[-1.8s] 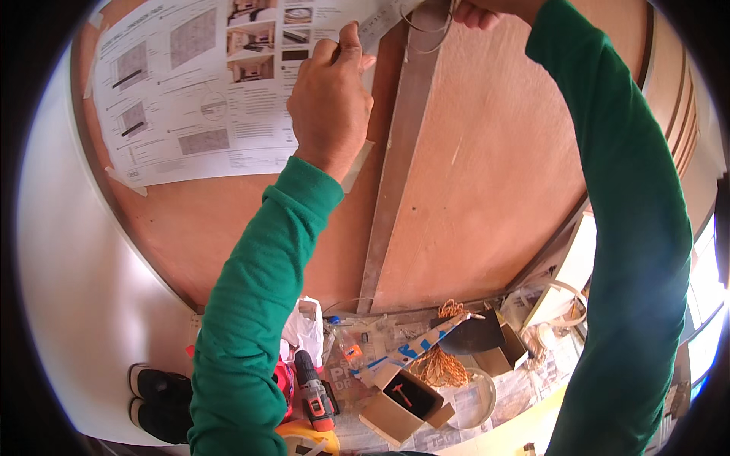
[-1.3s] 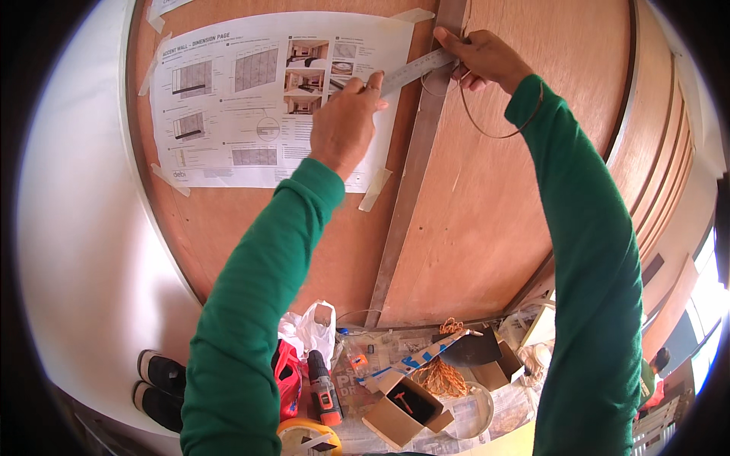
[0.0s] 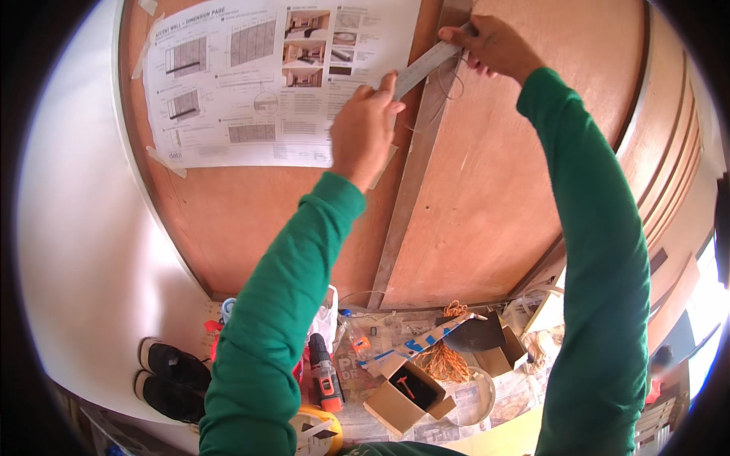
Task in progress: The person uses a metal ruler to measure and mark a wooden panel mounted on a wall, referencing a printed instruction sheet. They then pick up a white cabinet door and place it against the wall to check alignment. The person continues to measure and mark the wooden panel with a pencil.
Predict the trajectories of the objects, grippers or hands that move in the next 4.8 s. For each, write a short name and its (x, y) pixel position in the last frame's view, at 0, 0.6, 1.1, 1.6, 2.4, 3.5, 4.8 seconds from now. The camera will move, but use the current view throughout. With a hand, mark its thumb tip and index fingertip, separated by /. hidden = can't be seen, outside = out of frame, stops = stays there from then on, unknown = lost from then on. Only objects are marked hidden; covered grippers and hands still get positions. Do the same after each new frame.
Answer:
metal ruler: (423, 65) (406, 77) (427, 87) (405, 102) (417, 110) (398, 131) (390, 143)
thin curled strip of edge trim: (445, 91) (457, 118) (437, 120) (463, 138) (452, 123) (427, 140) (448, 160)
left hand: (390, 104)/(391, 76) (364, 112)/(373, 84) (393, 131)/(396, 102) (363, 136)/(366, 116) (386, 156)/(385, 131) (375, 169)/(368, 152) (347, 183)/(357, 158)
right hand: (435, 32)/(463, 47) (428, 42)/(457, 56) (441, 44)/(467, 54) (423, 69)/(456, 78) (436, 65)/(452, 71) (413, 86)/(439, 100) (416, 105)/(437, 111)

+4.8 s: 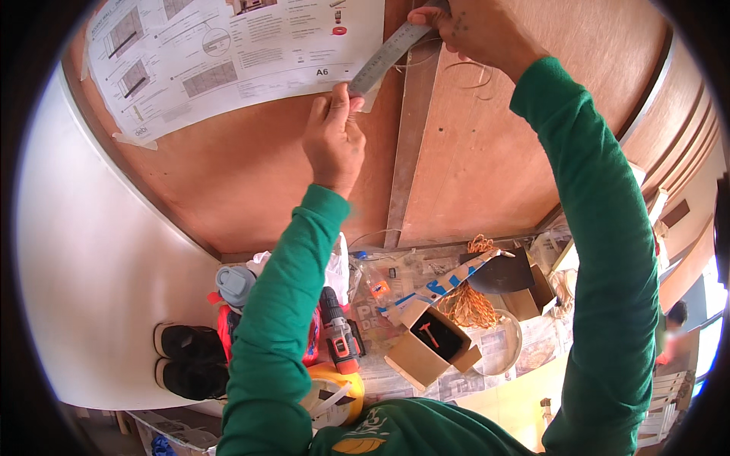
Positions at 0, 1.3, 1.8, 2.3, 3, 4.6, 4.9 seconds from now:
metal ruler: (386, 55) (351, 46) hidden hidden (387, 45) (389, 70) (395, 73)
thin curled strip of edge trim: (462, 71) hidden hidden hidden (475, 45) (482, 59) (484, 62)
right hand: (412, 8)/(441, 15) (364, 13)/outside (409, 26)/(410, 15) (358, 15)/(360, 12) (440, 14)/(432, 10) (432, 28)/(433, 18) (419, 31)/(424, 33)

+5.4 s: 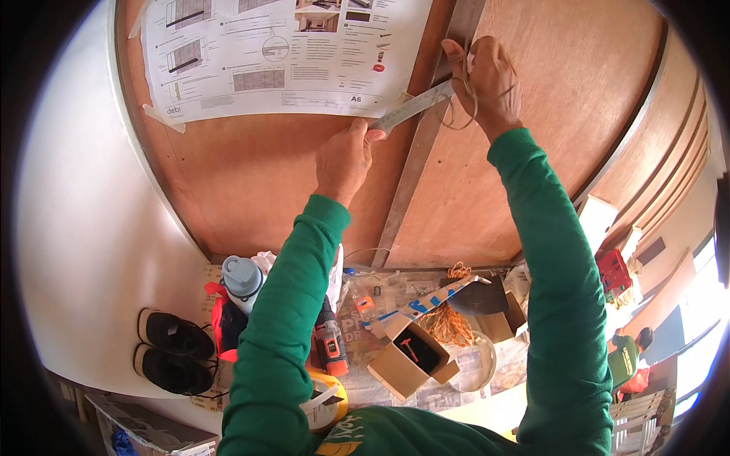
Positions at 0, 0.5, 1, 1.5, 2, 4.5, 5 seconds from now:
metal ruler: (413, 106) (407, 111) (407, 123) (402, 116) (394, 118) hidden hidden
thin curled strip of edge trim: (465, 100) (459, 102) (445, 112) (470, 111) (447, 109) hidden hidden
left hand: (380, 129)/(368, 131) (381, 128)/(366, 128) (394, 147)/(383, 149) (361, 123)/(362, 120) (362, 121)/(366, 116) unknown
right hand: (441, 50)/(474, 48) (437, 25)/(490, 4) (435, 25)/outside (438, 42)/(483, 15) (429, 50)/(463, 17) (429, 398)/(439, 400) (432, 379)/(443, 378)

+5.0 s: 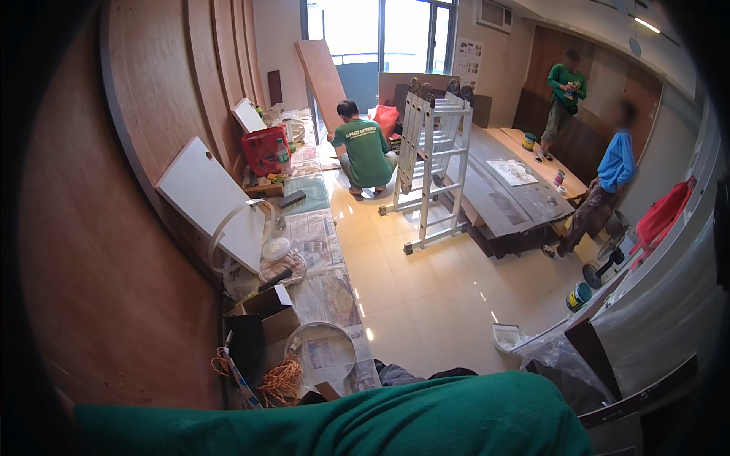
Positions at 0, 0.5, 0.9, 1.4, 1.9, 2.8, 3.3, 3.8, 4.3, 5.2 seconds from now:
right hand: (346, 382)/(345, 365) (119, 440)/(85, 400) unknown

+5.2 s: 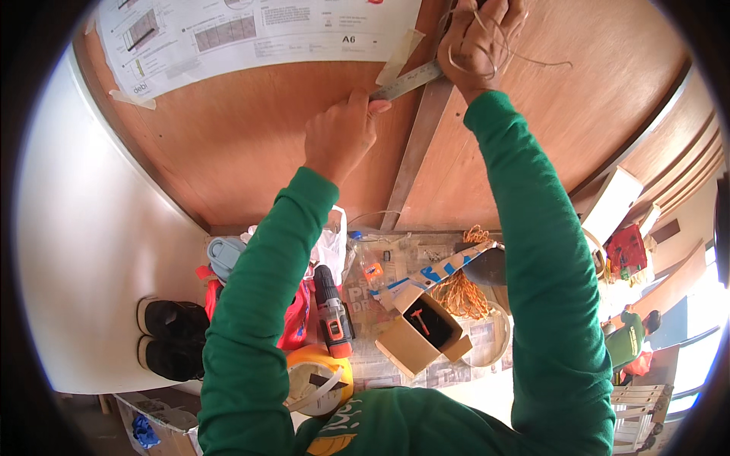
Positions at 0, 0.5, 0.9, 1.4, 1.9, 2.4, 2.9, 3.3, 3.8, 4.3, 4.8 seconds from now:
metal ruler: (407, 82) (409, 83) (407, 81) (416, 83) (393, 79) (379, 80) (387, 69) (395, 69) (410, 77) (404, 85) (403, 74)
thin curled strip of edge trim: (485, 51) (475, 54) (467, 36) (471, 37) (476, 38) (502, 56) stops
left hand: (387, 102)/(363, 111) (388, 107)/(362, 114) (380, 103)/(358, 108) (397, 113)/(375, 123) (369, 96)/(343, 106) (355, 91)/(318, 97) (353, 82)/(326, 89) (361, 78)/(332, 82) (378, 102)/(359, 109) (377, 109)/(365, 117) (354, 86)/(337, 85)
right hand: (441, 16)/outside (429, 27)/outside outside outside outside (430, 61)/(448, 63) (431, 61)/(448, 71) (442, 61)/(452, 76) (448, 67)/(441, 69) (443, 58)/(446, 73) (462, 65)/(456, 77)

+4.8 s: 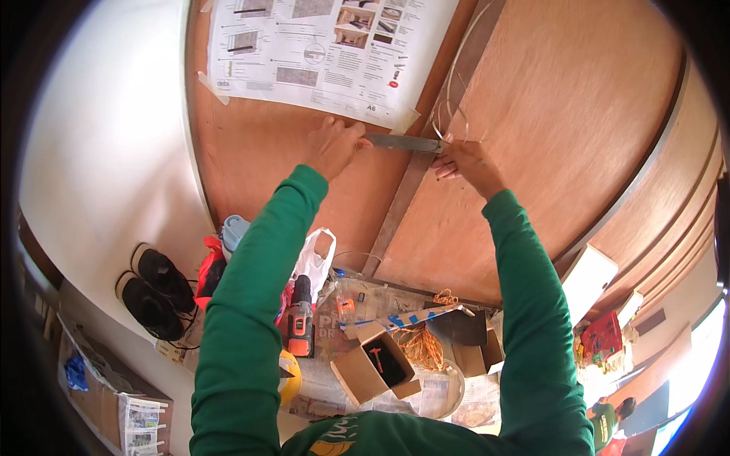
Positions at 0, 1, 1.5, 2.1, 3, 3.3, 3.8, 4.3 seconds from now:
thin curled strip of edge trim: (451, 114) (451, 105) (420, 114) (450, 114) stops
left hand: (365, 143)/(353, 140) (364, 141)/(348, 142) (367, 143)/(352, 144) (363, 143)/(352, 142) (371, 142)/(354, 141) (371, 141)/(362, 142) (373, 147)/(367, 148) (374, 158)/(364, 156)
right hand: (445, 141)/(440, 152) (434, 111)/(449, 111) (414, 115)/(422, 122) (435, 135)/(451, 138) (432, 148)/(443, 163) (439, 153)/(441, 163) (434, 150)/(444, 159) (436, 148)/(441, 159)

